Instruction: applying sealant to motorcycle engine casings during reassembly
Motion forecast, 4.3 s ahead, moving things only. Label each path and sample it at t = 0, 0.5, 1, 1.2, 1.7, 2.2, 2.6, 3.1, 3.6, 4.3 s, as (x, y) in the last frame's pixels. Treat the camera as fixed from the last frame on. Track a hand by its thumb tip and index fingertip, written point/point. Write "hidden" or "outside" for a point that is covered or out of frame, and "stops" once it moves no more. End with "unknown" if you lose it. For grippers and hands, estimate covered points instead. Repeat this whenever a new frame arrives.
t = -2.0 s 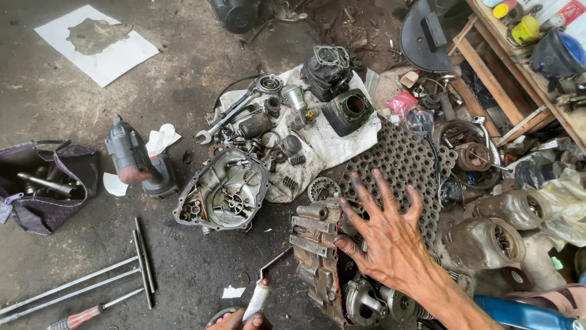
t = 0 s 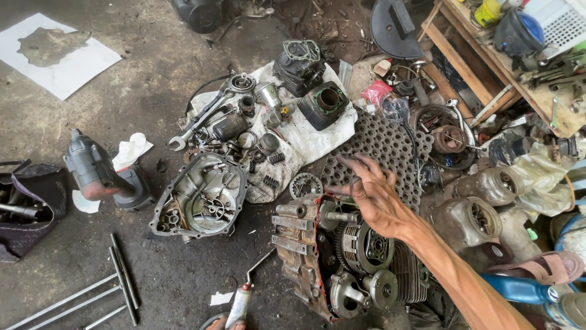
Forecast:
white and red sealant tube: hidden hidden (261, 292) (311, 284) (363, 195) (355, 169) (306, 168) (273, 187) (238, 208) (236, 214)
right hand: (351, 178)/(326, 180) (359, 164)/(333, 190) (384, 201)/(366, 175) (375, 295)/(373, 245) (385, 211)/(393, 185) (375, 176)/(377, 157) (396, 177)/(372, 182) (380, 194)/(355, 194) (376, 213)/(355, 202) (364, 196)/(346, 206)

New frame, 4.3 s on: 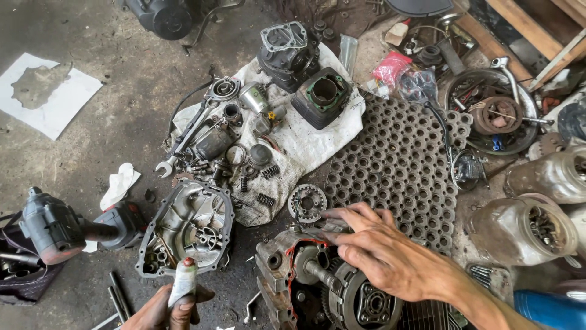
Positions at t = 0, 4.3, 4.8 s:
right hand: (342, 251)/(328, 255) (373, 229)/(359, 245) (381, 243)/(351, 247)

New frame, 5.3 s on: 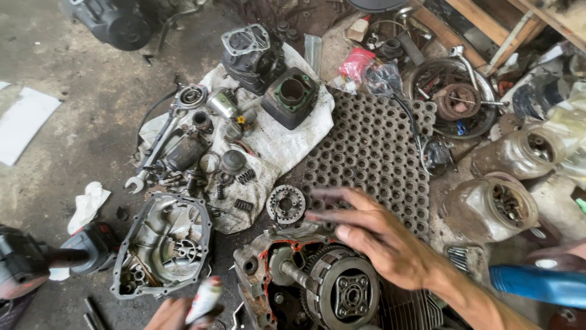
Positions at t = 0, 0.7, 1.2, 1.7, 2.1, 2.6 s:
white and red sealant tube: (204, 300) (251, 294) (229, 299) (218, 304) (214, 305) (208, 307)
left hand: (215, 321)/(223, 329) (250, 320)/(237, 307) (230, 309)/(223, 310) (219, 316)/(213, 314) (216, 319)/(210, 311) (210, 315)/(213, 316)
right hand: (338, 234)/(306, 220) (304, 286)/(264, 284) (351, 232)/(325, 236) (356, 235)/(322, 232) (359, 245)/(311, 243) (366, 236)/(326, 239)

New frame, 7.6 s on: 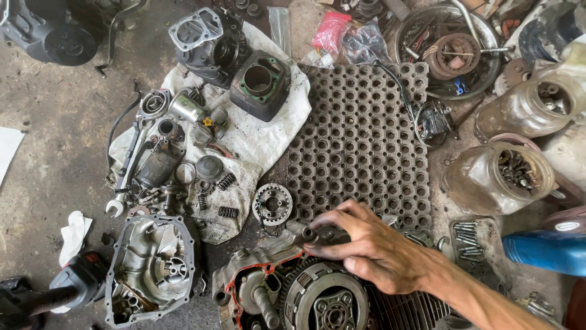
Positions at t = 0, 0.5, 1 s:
right hand: (353, 259)/(309, 250) (372, 263)/(330, 245) outside

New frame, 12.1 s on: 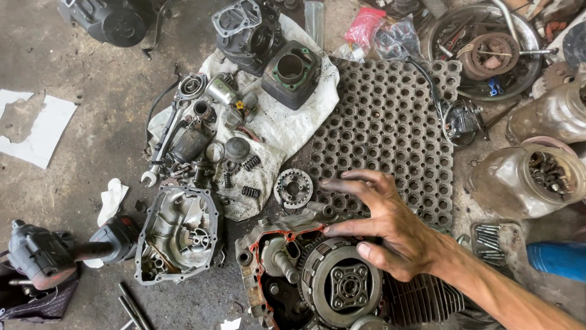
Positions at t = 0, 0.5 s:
right hand: (361, 249)/(325, 235) (339, 248)/(303, 228)

